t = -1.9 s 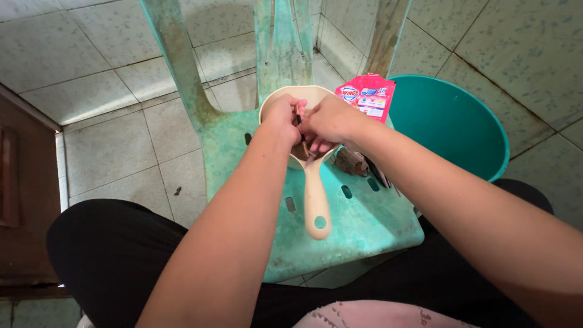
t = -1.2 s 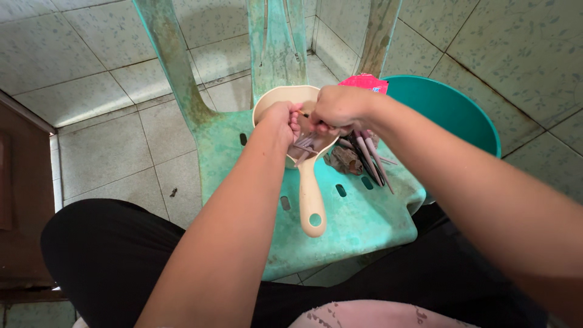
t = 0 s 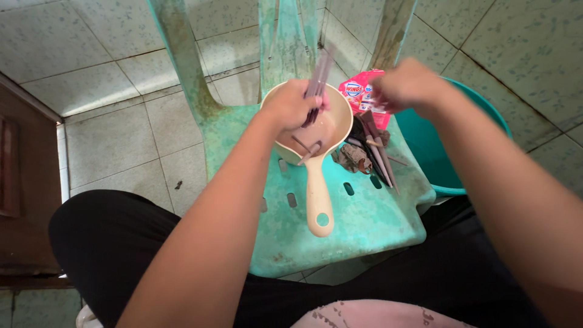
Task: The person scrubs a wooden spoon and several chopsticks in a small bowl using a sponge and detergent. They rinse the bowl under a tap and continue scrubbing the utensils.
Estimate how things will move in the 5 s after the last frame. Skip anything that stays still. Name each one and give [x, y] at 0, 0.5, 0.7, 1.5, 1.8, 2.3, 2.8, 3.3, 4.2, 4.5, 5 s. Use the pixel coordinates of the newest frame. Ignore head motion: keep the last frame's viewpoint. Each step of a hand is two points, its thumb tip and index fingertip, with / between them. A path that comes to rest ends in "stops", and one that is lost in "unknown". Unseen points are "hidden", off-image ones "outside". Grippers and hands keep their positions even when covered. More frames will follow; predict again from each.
bunch of thin pink makeup brushes: [318, 87] [336, 96] [308, 122] [323, 141] [317, 137] [320, 121] [306, 113] [315, 109] [384, 97] [379, 152] [365, 151]
thin pink makeup brush: hidden hidden hidden hidden hidden hidden hidden [334, 119] [334, 119] [321, 101] [296, 67]
left hand: [319, 102]/[324, 105] [326, 103]/[334, 90] [298, 123]/[323, 111] [295, 104]/[300, 102] [290, 104]/[298, 103] [326, 103]/[334, 104] [316, 98]/[319, 106] [321, 118]/[323, 123] [328, 116]/[312, 118] [309, 136]/[317, 133] [307, 75]/[313, 85]
right hand: [369, 88]/[375, 102] [310, 76]/[310, 83] [307, 103]/[301, 104] [299, 124]/[299, 127] [295, 117]/[294, 122] [304, 46]/[314, 68] [303, 72]/[290, 78] [314, 41]/[316, 64] [366, 78]/[366, 90] [358, 132]/[372, 131] [350, 62]/[353, 86]

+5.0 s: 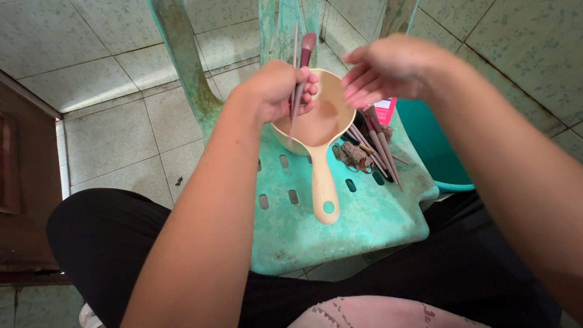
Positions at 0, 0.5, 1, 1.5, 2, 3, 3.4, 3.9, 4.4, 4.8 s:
thick pink makeup brush: [302, 77] [291, 116] [286, 121] [334, 134] [331, 124] [310, 138] [312, 138] [313, 139] [315, 139] [338, 139]
thin pink makeup brush: [295, 64] [295, 76] [293, 87] [282, 68] [267, 75] hidden hidden hidden hidden hidden
left hand: [306, 73]/[312, 82] [305, 97]/[309, 102] [303, 105]/[305, 106] [303, 69]/[311, 71] [289, 70]/[297, 68] [319, 118]/[306, 120] [329, 121]/[334, 124] [326, 128]/[329, 129] [298, 137]/[299, 133] [298, 133]/[300, 123]
right hand: [349, 60]/[352, 83] [310, 68]/[295, 70] [310, 81]/[297, 94] [306, 121]/[303, 122] [305, 98]/[303, 106] [302, 104]/[296, 108] [302, 109]/[294, 114] [303, 116]/[295, 122] [305, 116]/[294, 120] [299, 122]/[304, 126]

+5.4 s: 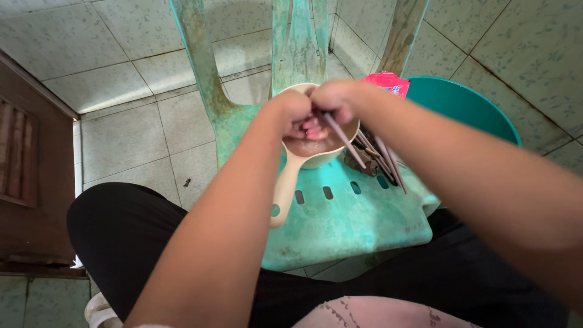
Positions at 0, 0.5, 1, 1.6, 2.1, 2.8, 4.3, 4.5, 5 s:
cream plastic water dipper: [312, 141] [312, 141] [312, 141] [312, 141] [312, 141] [312, 141] [312, 141] [311, 138] [329, 97]
thick pink makeup brush: [339, 133] [367, 89] hidden hidden [340, 124] hidden [373, 143] [387, 157] [387, 157]
left hand: [318, 109]/[317, 116] [331, 130]/[329, 139] [307, 128]/[304, 134] [310, 123]/[311, 127] [313, 122]/[315, 124] [300, 133]/[301, 123] [282, 96]/[278, 84] [271, 118]/[270, 122] [286, 90]/[284, 98]
right hand: [306, 110]/[307, 118] [340, 57]/[329, 62] [321, 144]/[314, 141] [312, 137]/[306, 139] [311, 129]/[311, 134] [320, 139]/[325, 139] [372, 119]/[375, 120] [358, 110]/[369, 141] [315, 126]/[309, 125]

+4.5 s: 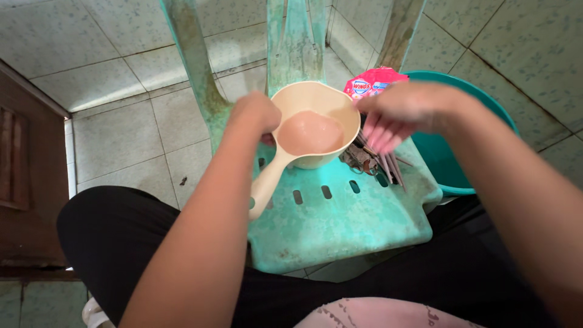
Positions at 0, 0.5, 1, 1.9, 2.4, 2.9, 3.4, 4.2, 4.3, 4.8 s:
cream plastic water dipper: [310, 135] [322, 95] [558, 93] outside outside outside outside outside outside outside
left hand: [269, 114]/[268, 119] [283, 85]/[281, 94] [511, 61]/[477, 85] outside outside outside outside outside outside outside
right hand: [358, 104]/[370, 136] [314, 123]/[308, 121] [545, 125]/[549, 131] outside outside outside outside outside outside outside

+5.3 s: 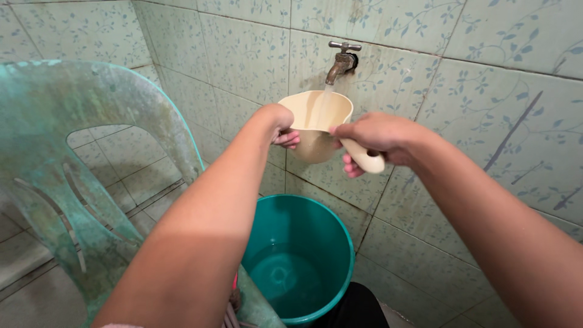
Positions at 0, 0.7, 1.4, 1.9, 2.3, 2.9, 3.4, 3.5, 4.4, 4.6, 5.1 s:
cream plastic water dipper: [319, 128] [316, 139] [318, 142] [314, 138] [320, 151] [333, 125] [344, 110] [342, 110] [330, 118] [330, 119] [318, 165]
metal tap handle: [345, 46] [345, 46] [345, 46] [345, 46] [345, 46] [345, 46] [338, 40] [337, 37] [343, 32] [342, 32] hidden
left hand: [287, 130]/[293, 141] [290, 136]/[292, 146] [294, 141]/[295, 151] [280, 138]/[286, 148] [312, 112]/[316, 112] [329, 39]/[326, 56] [336, 35]/[335, 43] [340, 42]/[332, 45] [342, 57]/[343, 44] [344, 51]/[343, 42] [241, 142]/[237, 142]
right hand: [338, 129]/[341, 145] [305, 118]/[296, 116] [297, 142]/[293, 148] [323, 138]/[324, 144] [332, 155]/[331, 156] [338, 122]/[338, 125] [341, 109]/[341, 112] [341, 108]/[340, 112] [342, 113]/[340, 117] [345, 112]/[344, 118] [340, 170]/[345, 181]

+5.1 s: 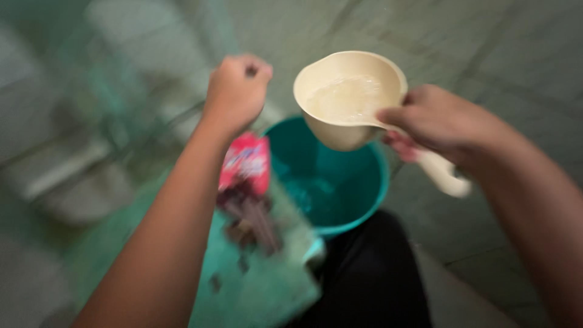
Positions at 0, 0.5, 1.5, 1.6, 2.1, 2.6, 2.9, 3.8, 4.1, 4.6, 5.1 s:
cream plastic water dipper: [355, 106] [121, 253] [128, 230] [129, 229] [119, 243] stops
bunch of thin pink makeup brushes: [251, 223] [248, 200] [246, 174] [246, 159] [183, 202] [218, 195] [205, 199] [213, 200] [212, 197] [219, 197] [212, 196]
left hand: [268, 71]/[264, 71] [66, 192]/[96, 201] [95, 226]/[92, 191] [95, 224]/[94, 190] [112, 218]/[110, 197] [180, 193]/[180, 188] [141, 196]/[143, 183] [147, 187]/[160, 191] [145, 186]/[156, 190] [148, 183]/[157, 186] [152, 182]/[160, 185]
right hand: [381, 113]/[384, 127] [171, 243]/[185, 239] [234, 201]/[251, 178] [238, 193]/[253, 176] [194, 217]/[189, 197] [177, 215]/[178, 210] [157, 214]/[165, 211] [171, 196]/[172, 197] [178, 192]/[178, 197] [178, 188]/[187, 188] [175, 199]/[175, 196]

